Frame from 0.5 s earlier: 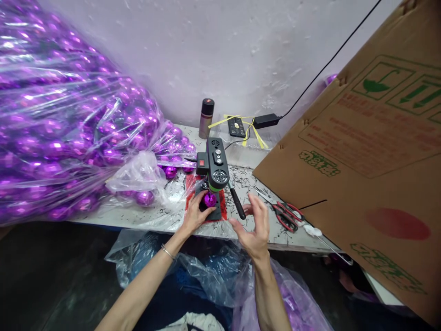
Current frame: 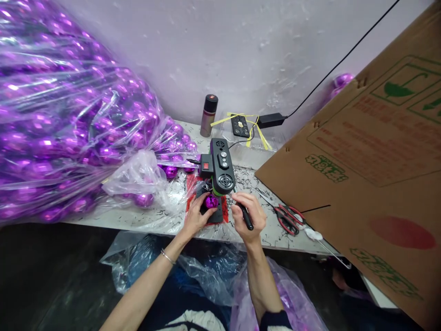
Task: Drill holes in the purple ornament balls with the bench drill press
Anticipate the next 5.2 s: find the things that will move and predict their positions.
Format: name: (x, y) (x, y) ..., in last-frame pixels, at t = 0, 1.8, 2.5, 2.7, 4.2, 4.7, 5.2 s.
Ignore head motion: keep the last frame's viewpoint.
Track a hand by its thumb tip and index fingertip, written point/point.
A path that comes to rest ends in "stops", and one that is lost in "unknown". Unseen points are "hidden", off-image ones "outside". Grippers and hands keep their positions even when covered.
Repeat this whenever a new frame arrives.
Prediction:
shiny purple ornament ball: (212, 201) (203, 217) (204, 190) (213, 197) (205, 223) (203, 200) (210, 202)
left hand: (214, 207)/(209, 193) (205, 223)/(201, 205) (199, 205)/(197, 193) (204, 197)/(201, 186) (208, 227)/(205, 207) (204, 201)/(198, 192) (215, 208)/(210, 193)
right hand: (232, 204)/(228, 198) (210, 222)/(208, 212) (222, 204)/(221, 196) (227, 207)/(223, 200) unknown

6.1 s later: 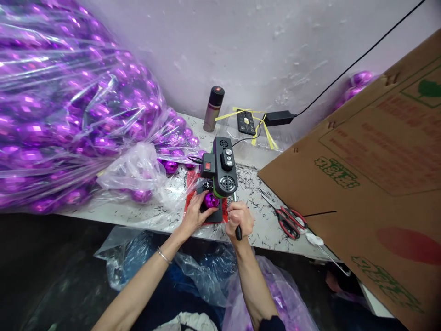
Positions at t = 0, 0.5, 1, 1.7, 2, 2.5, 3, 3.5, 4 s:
right hand: (233, 215)/(225, 219) (233, 216)/(225, 219) (235, 216)/(226, 220) (235, 216)/(226, 221) (240, 210)/(231, 219) (234, 215)/(225, 220) stops

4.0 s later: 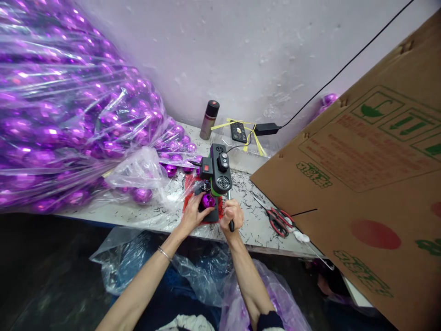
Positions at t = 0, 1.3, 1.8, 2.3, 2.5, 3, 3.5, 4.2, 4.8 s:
shiny purple ornament ball: (208, 200) (209, 200) (209, 201) (208, 205) (202, 212) (198, 220) (197, 219) (198, 220) (208, 204)
black drill press lever handle: (231, 221) (231, 221) (226, 222) (247, 212) (244, 214) (244, 216) stops
left hand: (212, 208)/(207, 193) (211, 207)/(207, 193) (211, 207)/(207, 194) (210, 212)/(206, 196) (205, 220)/(199, 203) (202, 228)/(196, 210) (201, 226)/(195, 210) (202, 226)/(195, 210) (211, 211)/(205, 195)
right hand: (231, 210)/(223, 217) (228, 212)/(222, 218) (226, 213)/(221, 218) (241, 193)/(233, 208) (240, 196)/(232, 210) (238, 197)/(231, 211) stops

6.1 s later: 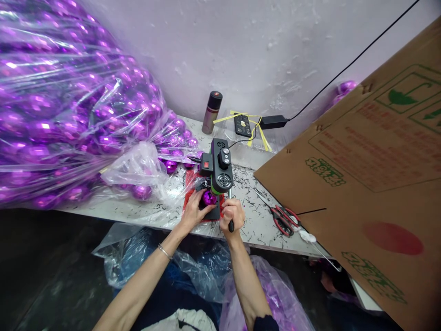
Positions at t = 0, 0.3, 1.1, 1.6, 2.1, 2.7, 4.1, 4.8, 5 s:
shiny purple ornament ball: (209, 198) (209, 198) (188, 247) hidden hidden hidden hidden hidden hidden
shiny purple ornament ball: (171, 166) (171, 166) (171, 166) (171, 166) (174, 172) (195, 200) (210, 199) stops
black drill press lever handle: (231, 221) (246, 214) (243, 215) (242, 217) (241, 217) (247, 212) (234, 221) stops
left hand: (212, 204)/(207, 190) (212, 205)/(207, 189) (194, 262)/(188, 235) (180, 178)/(182, 174) (179, 175)/(175, 167) (194, 197)/(192, 190) (211, 206)/(208, 191) stops
right hand: (229, 212)/(221, 215) (240, 197)/(231, 208) (240, 198)/(232, 212) (237, 200)/(230, 214) (236, 201)/(229, 214) (241, 192)/(234, 208) (232, 209)/(222, 214) stops

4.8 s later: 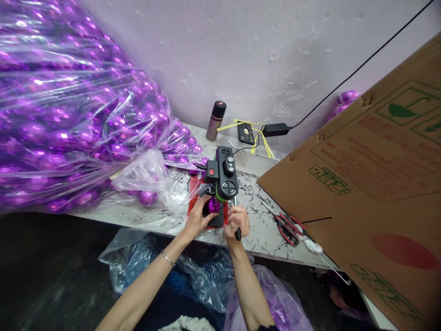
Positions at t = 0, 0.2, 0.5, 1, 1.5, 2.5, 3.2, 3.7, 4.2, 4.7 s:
shiny purple ornament ball: (214, 206) (214, 205) (214, 205) (211, 227) hidden hidden hidden hidden hidden hidden
black drill press lever handle: (238, 229) (237, 229) (234, 228) (249, 221) (244, 225) (251, 220) (249, 222) (238, 228) stops
left hand: (215, 212)/(212, 198) (215, 212)/(212, 197) (215, 211)/(212, 197) (209, 233)/(212, 218) (192, 186)/(194, 179) (214, 212)/(205, 198) (215, 212)/(211, 195) stops
right hand: (236, 218)/(227, 223) (236, 218)/(227, 222) (234, 218)/(226, 224) (244, 203)/(236, 217) (239, 209)/(232, 220) (246, 200)/(238, 215) (244, 205)/(236, 219) (236, 214)/(228, 222) stops

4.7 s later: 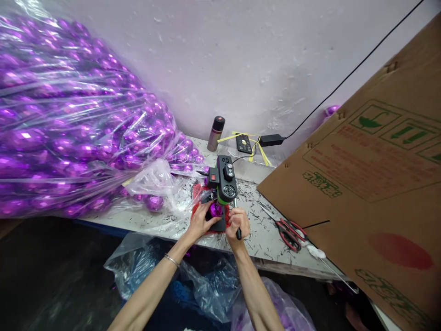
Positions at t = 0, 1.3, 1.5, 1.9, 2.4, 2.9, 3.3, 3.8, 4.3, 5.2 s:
shiny purple ornament ball: hidden (203, 184) (194, 199) (210, 207) (216, 209) stops
black drill press lever handle: (238, 229) (246, 225) (250, 218) (251, 218) (250, 222) (248, 222) (249, 222) (243, 227) (239, 230) (233, 231)
left hand: (219, 217)/(215, 201) (207, 189)/(204, 181) (197, 201)/(192, 192) (214, 213)/(208, 200) (218, 216)/(213, 203) stops
right hand: (236, 218)/(229, 223) (242, 209)/(234, 222) (244, 201)/(238, 217) (245, 201)/(238, 216) (244, 204)/(236, 216) (243, 205)/(236, 219) (243, 206)/(236, 218) (239, 212)/(232, 221) (237, 218)/(228, 224) (233, 220)/(227, 226)

